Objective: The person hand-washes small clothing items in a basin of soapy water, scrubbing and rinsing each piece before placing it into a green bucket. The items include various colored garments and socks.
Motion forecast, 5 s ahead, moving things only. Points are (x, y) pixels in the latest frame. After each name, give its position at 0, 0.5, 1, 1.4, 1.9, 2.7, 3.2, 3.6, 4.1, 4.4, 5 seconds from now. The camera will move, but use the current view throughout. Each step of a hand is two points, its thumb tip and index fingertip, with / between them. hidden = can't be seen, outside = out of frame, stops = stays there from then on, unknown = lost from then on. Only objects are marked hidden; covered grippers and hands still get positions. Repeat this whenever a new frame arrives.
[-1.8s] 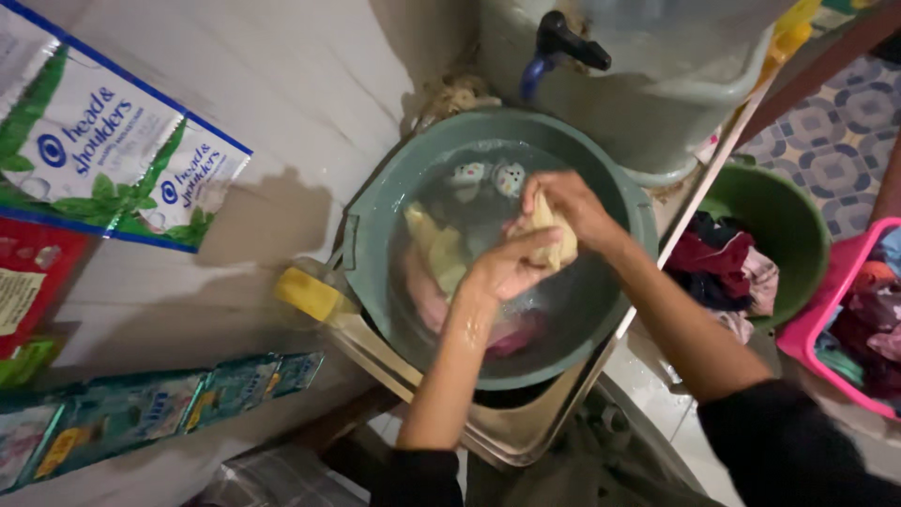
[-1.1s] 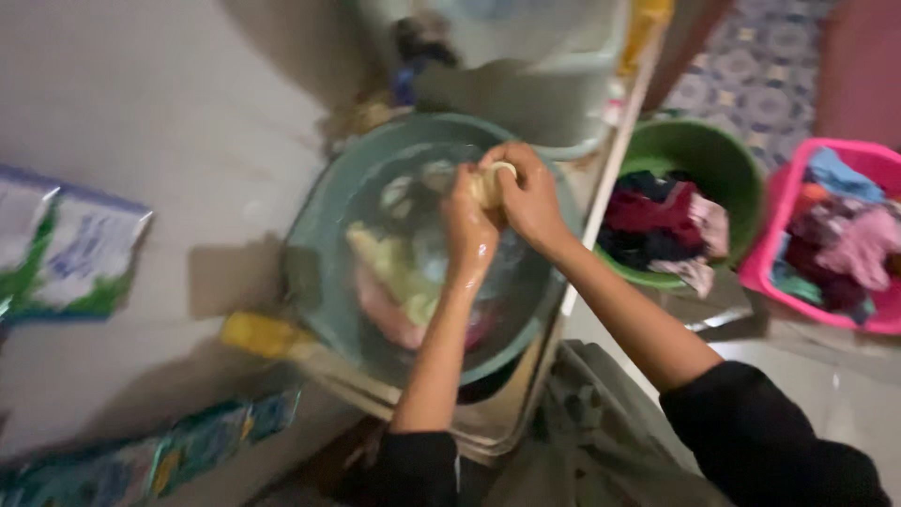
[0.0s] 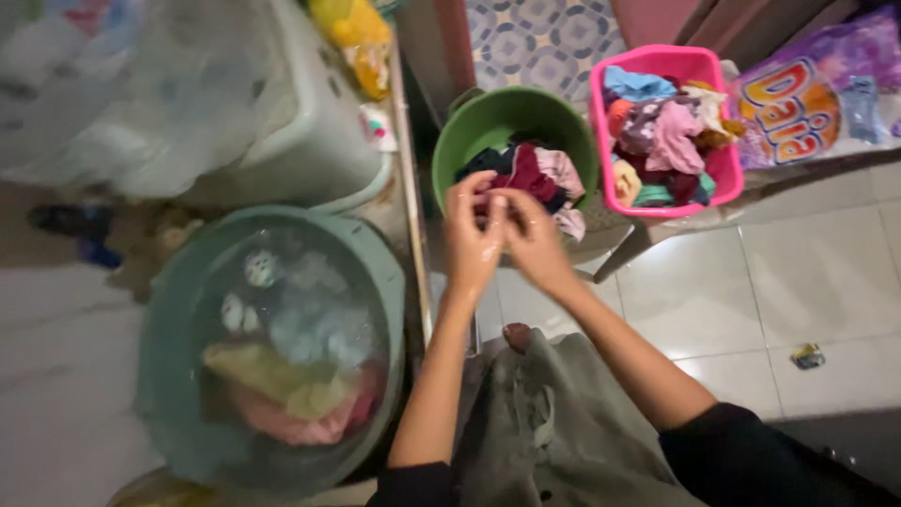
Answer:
light blue small garment: (318, 331) (318, 331) (285, 339) (289, 335) (307, 306) (312, 321) (190, 379) (310, 318) (303, 337) (312, 313) (310, 343)
left hand: (499, 202)/(486, 177) (347, 325)/(334, 307) (346, 343)/(333, 329) (297, 317)/(266, 299) (357, 328)/(350, 319) (317, 326)/(320, 310) (249, 334)/(246, 326) (303, 305)/(299, 297) (318, 288)/(344, 278) (319, 286)/(336, 278) (312, 301)/(327, 292)
right hand: (503, 222)/(495, 202) (379, 346)/(348, 325) (311, 309)/(300, 302) (330, 252)/(308, 233) (373, 289)/(374, 280) (366, 295)/(345, 279) (294, 351)/(234, 306) (378, 313)/(371, 294) (299, 381)/(295, 360) (296, 305)/(299, 295) (341, 344)/(299, 329)

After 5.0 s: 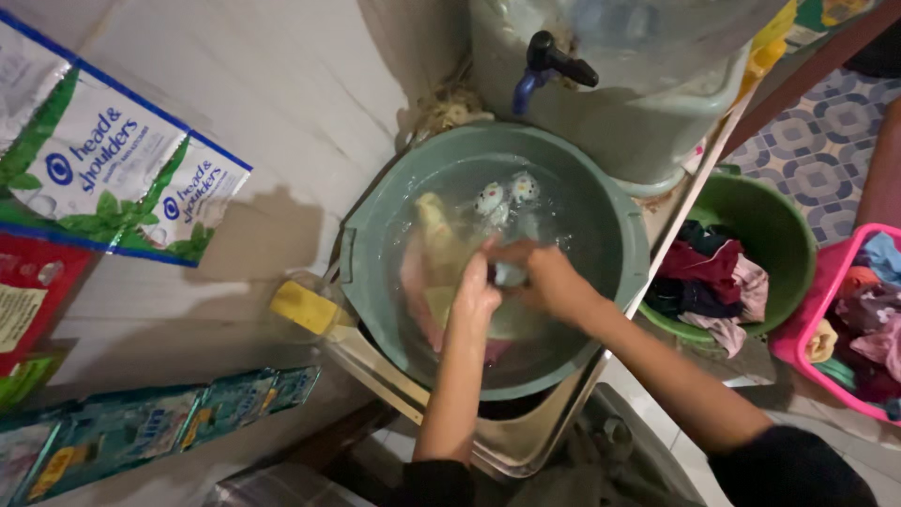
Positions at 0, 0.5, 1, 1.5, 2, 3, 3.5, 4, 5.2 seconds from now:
light blue small garment: (507, 272) (545, 260) (515, 242) (663, 237) (827, 330) (846, 348) stops
light green small garment: (446, 299) (446, 299) (446, 299) (446, 299) (446, 299) (498, 290) (506, 293) (525, 271) (519, 255)
left hand: (492, 237)/(498, 239) (559, 273)/(562, 254) (533, 245)/(527, 246) (660, 246)/(683, 217) (799, 344)/(834, 303) (485, 324)/(476, 280) (487, 292)/(486, 276) (475, 257)/(467, 239) (479, 257)/(490, 243)
right hand: (522, 290)/(501, 255) (547, 224)/(525, 207) (516, 192)/(519, 217) (694, 228)/(694, 214) outside (523, 317)/(512, 279) (545, 262)/(545, 276) (570, 276)/(552, 244) (551, 241)/(544, 232)

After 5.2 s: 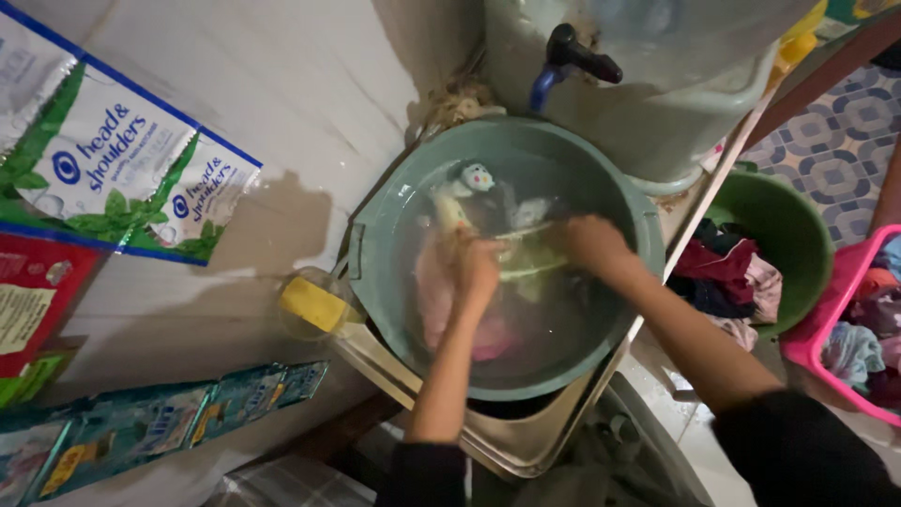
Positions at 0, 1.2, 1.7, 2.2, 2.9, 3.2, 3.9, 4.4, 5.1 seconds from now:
light green small garment: (528, 255) (526, 269) (529, 271) (512, 272) (528, 232) (540, 254) (864, 339) (897, 345) (897, 345)
peach small garment: (436, 289) (436, 289) (436, 289) (436, 289) (436, 289) (436, 289) (436, 289) (436, 289) (473, 305)
left hand: (488, 257)/(499, 243) (509, 247)/(522, 252) (511, 252)/(525, 256) (500, 253)/(522, 248) (570, 272)/(564, 252) (554, 249)/(554, 252) outside (886, 279)/outside (465, 297)/(447, 267)
right hand: (561, 241)/(553, 232) (503, 305)/(508, 278) (559, 242)/(560, 223) (518, 302)/(510, 279) (509, 231)/(528, 237) (534, 213)/(539, 228) outside (810, 303)/(815, 288) (506, 346)/(489, 311)

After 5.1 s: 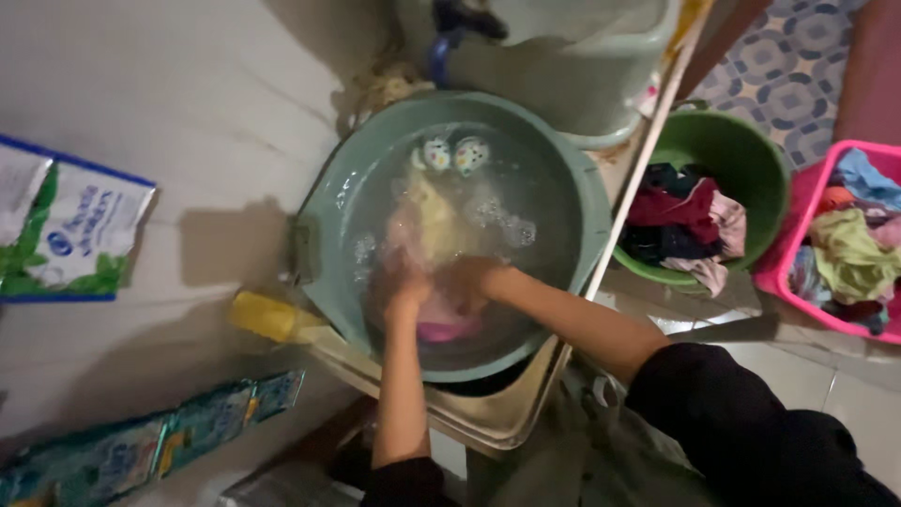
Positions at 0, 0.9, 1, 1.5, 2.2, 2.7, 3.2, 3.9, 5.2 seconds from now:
peach small garment: (429, 286) (476, 234) (479, 227) (491, 240) (480, 230) (476, 237) (480, 223) (482, 238) (555, 174)
left hand: (429, 279)/(407, 251) (421, 246)/(435, 242) (417, 233)/(423, 217) (468, 244)/(467, 238) (476, 215)/(460, 196) (454, 199)/(474, 195) (456, 208)/(465, 209) (444, 211)/(474, 202) (542, 211)/(540, 206)
right hand: (470, 321)/(450, 289) (529, 185)/(527, 173) (533, 196)/(520, 182) (540, 227)/(545, 223) (489, 235)/(491, 227) (460, 241)/(450, 239) (483, 215)/(493, 194) (484, 247)/(467, 215) (584, 151)/(582, 146)

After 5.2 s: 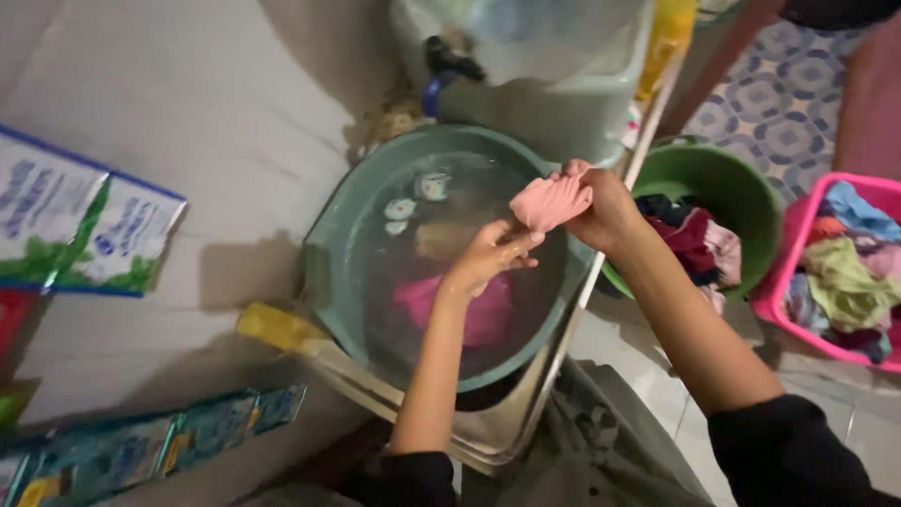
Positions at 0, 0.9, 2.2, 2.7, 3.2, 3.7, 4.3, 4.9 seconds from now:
peach small garment: (550, 201) (862, 279) stops
hot pink small garment: (465, 307) (465, 307) (474, 291) (474, 282) (470, 278) (442, 239) (483, 273) (461, 267)
left hand: (537, 235)/(536, 230) (749, 269)/(748, 264) (450, 281)/(443, 258) (474, 278)/(466, 252) (456, 269)/(444, 251) (443, 230)/(438, 220) (461, 258)/(474, 266) (453, 242)/(462, 249)
right hand: (575, 179)/(572, 174) (820, 288)/(782, 273) (470, 262)/(453, 255) (484, 272)/(469, 245) (488, 280)/(478, 252) (460, 262)/(447, 208) (477, 261)/(484, 263) (459, 248)/(467, 251)

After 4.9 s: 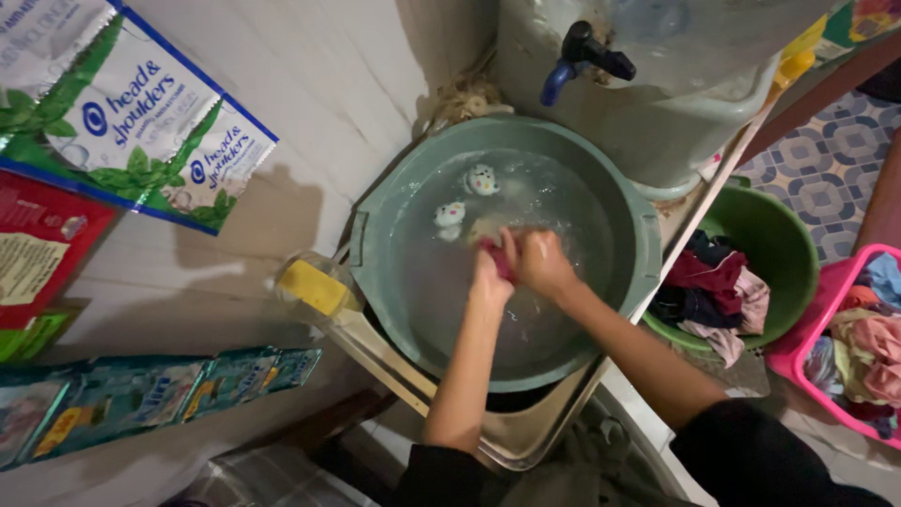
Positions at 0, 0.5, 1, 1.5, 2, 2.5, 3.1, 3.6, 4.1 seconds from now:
hot pink small garment: (500, 259) (546, 258) (550, 254) (546, 245) (532, 224) (719, 274) outside stops
left hand: (488, 233)/(495, 241) (494, 257)/(509, 259) (521, 256)/(540, 249) (569, 282)/(566, 257) (547, 237)/(538, 242) (741, 309)/(777, 241) (825, 354)/(851, 314) (662, 235)/(669, 229) (483, 294)/(477, 278)
right hand: (504, 239)/(510, 244) (535, 252)/(538, 237) (557, 216)/(536, 215) (509, 210)/(536, 238) (525, 192)/(528, 213) (779, 269)/(754, 249) outside (659, 274)/(658, 248) (539, 285)/(538, 277)

